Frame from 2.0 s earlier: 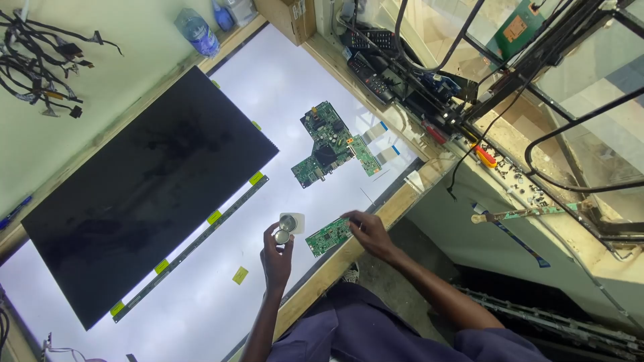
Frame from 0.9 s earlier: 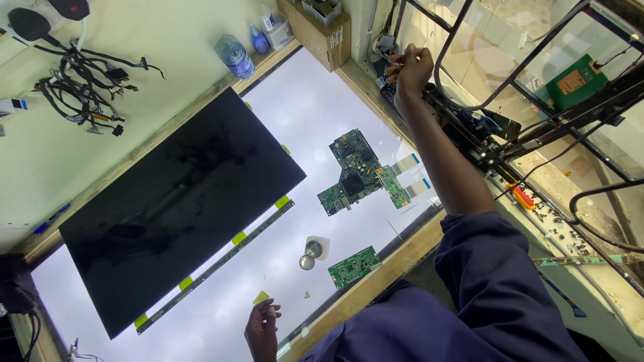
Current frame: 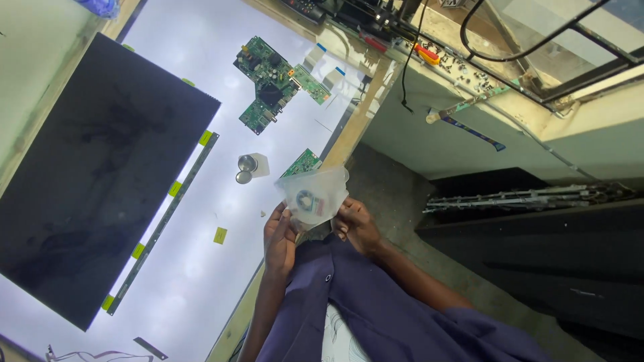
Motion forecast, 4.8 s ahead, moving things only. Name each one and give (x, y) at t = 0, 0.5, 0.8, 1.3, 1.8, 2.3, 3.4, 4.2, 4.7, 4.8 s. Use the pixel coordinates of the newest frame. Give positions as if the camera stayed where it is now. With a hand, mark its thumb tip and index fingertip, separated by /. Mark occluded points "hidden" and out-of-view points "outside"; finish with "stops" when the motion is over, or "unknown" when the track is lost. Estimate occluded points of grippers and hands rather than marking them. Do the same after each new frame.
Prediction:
clear plastic bag: (313, 194) (301, 272) (278, 290) (222, 336) (178, 351) (178, 351) (178, 351) (178, 351) hidden hidden
clear tape reel with blue hub: (306, 201) (296, 275) (292, 286) (270, 289) (246, 301) (218, 336) (233, 322) stops
scissors with black and yellow handles: hidden outside outside outside outside outside outside outside outside (260, 358)
left hand: (285, 210)/(291, 198) (265, 288)/(268, 281) (239, 316)/(243, 309) outside outside outside (203, 349)/(204, 344) outside outside outside
right hand: (339, 206)/(331, 209) (326, 245)/(306, 259) (311, 263)/(287, 275) (256, 298)/(242, 302) (229, 305)/(221, 312) outside/(189, 341) (228, 327)/(224, 325) (258, 345)/(253, 349) outside outside

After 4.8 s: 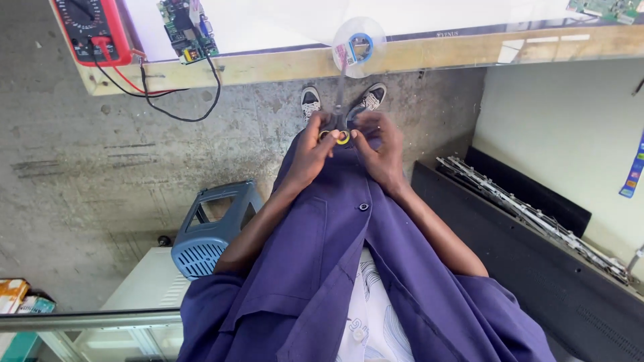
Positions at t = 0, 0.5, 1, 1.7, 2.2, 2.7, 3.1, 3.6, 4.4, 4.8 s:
scissors with black and yellow handles: (338, 113) (399, 127) (429, 114) (405, 105) (404, 105) (405, 104) (406, 104) (402, 104) (390, 108) (386, 108)
left hand: (336, 130)/(335, 122) (396, 137)/(390, 131) (412, 125)/(410, 123) (354, 70)/(367, 45) (353, 69)/(365, 45) (353, 68)/(365, 45) (353, 69)/(364, 47) (351, 70)/(364, 47) (351, 70)/(363, 49) (343, 82)/(339, 80)
right hand: (352, 131)/(359, 116) (396, 141)/(407, 129) (413, 132)/(425, 110) (415, 127)/(418, 101) (415, 127)/(420, 100) (415, 127)/(420, 100) (416, 127)/(422, 100) (413, 127)/(418, 99) (406, 128)/(407, 102) (402, 128)/(405, 104)

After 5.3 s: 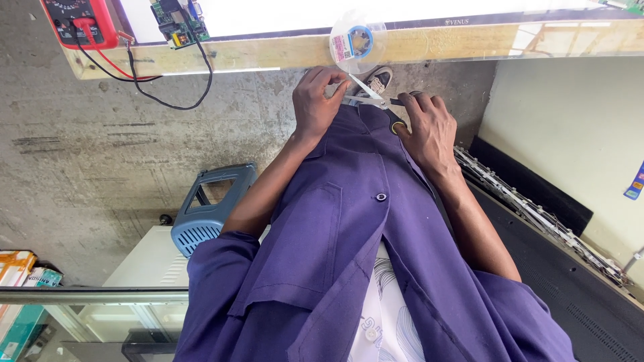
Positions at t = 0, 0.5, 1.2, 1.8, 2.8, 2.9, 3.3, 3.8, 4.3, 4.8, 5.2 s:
scissors with black and yellow handles: (383, 103) (402, 106) (405, 102) (406, 102) (389, 104) (389, 105) (386, 105) (384, 106) (384, 106) (385, 108) (368, 118)
left hand: (348, 81)/(344, 78) (344, 72)/(342, 52) (353, 71)/(353, 45) (347, 71)/(354, 49) (348, 72)/(353, 50) (343, 72)/(347, 52) (342, 79)/(343, 80) (346, 79)/(344, 78) (344, 78)/(343, 80) (333, 78)/(336, 83) (321, 84)/(321, 87)
right hand: (399, 128)/(401, 98) (413, 129)/(419, 101) (414, 126)/(421, 96) (417, 125)/(424, 97) (402, 127)/(406, 101) (401, 128)/(405, 101) (400, 128)/(402, 102) (398, 128)/(400, 102) (397, 129)/(399, 101) (400, 129)/(401, 102) (381, 145)/(378, 119)

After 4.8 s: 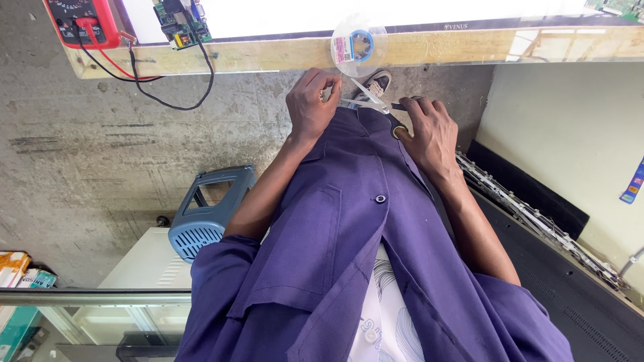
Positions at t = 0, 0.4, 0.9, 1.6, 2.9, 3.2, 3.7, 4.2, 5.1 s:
clear tape reel with blue hub: (360, 45) (360, 45) (360, 45) (360, 45) (360, 45) (360, 45) (360, 45) (360, 45) (371, 8)
scissors with black and yellow handles: (386, 109) (367, 119) (362, 115) (339, 112) (323, 94) (324, 94) (385, 60) (416, 29) (435, 58)
thin strip of tape: hidden (330, 76) (320, 77) (309, 76) (305, 68) (304, 68) (289, 66) outside outside
left hand: (335, 79)/(338, 84) (323, 84)/(323, 87) (308, 92)/(309, 93) (294, 91)/(295, 92) (288, 86)/(290, 92) (285, 85)/(287, 89) (284, 83)/(282, 82) (297, 12)/(297, 19) outside/(296, 1)
right hand: (401, 130)/(402, 103) (382, 146)/(379, 120) (376, 145)/(374, 122) (361, 136)/(355, 121) (351, 119)/(348, 111) (351, 119)/(349, 111) (390, 91)/(397, 64) (405, 60)/(425, 27) (356, 42)/outside

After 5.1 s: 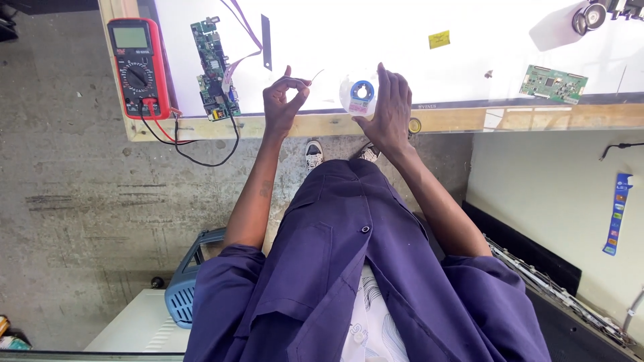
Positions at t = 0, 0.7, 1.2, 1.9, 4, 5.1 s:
clear tape reel with blue hub: (361, 94) (352, 76) (332, 75) (319, 83) hidden hidden
thin strip of tape: (317, 75) (315, 74) (313, 79) hidden (460, 33) (443, 31)
small cotton wad: (488, 73) (488, 73) (488, 73) (488, 73) (488, 73) (519, 63)
left hand: (308, 88)/(308, 90) (308, 89)/(304, 90) (306, 89)/(303, 91) (302, 91)/(297, 94) (454, 34)/(454, 32) (439, 29)/(434, 23)
right hand: (351, 116)/(380, 67) (349, 106)/(361, 44) (333, 105)/(352, 46) (328, 71)/(335, 72) outside (527, 41)/(526, 43)

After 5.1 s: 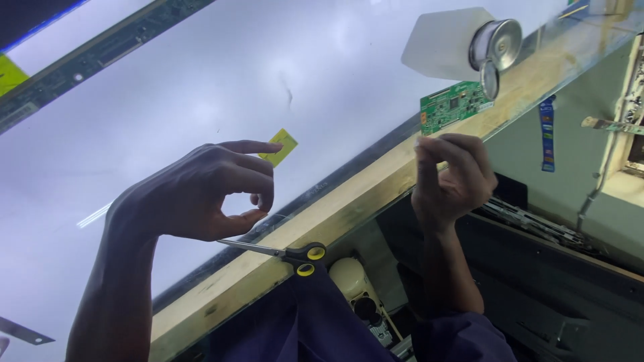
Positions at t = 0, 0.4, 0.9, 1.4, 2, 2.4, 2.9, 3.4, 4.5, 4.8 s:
thin strip of tape: (282, 216) (278, 221) (270, 221) (267, 213) (270, 211) stops
small cotton wad: (419, 142) (499, 51) (308, 169) (287, 163) (293, 161) (292, 156) (316, 166) (332, 164) (297, 152) (293, 150)
left hand: (272, 213)/(258, 218) (267, 213)/(252, 220) (258, 211)/(236, 218) (254, 202)/(232, 213) (255, 200)/(238, 210) stops
right hand: (423, 140)/(422, 140) (503, 45)/(516, 40) (302, 170)/(303, 166) (284, 160)/(279, 164) (286, 155)/(285, 159) (288, 152)/(288, 155) (311, 158)/(312, 166) (328, 156)/(328, 163) (290, 146)/(289, 152) (287, 145)/(286, 150)

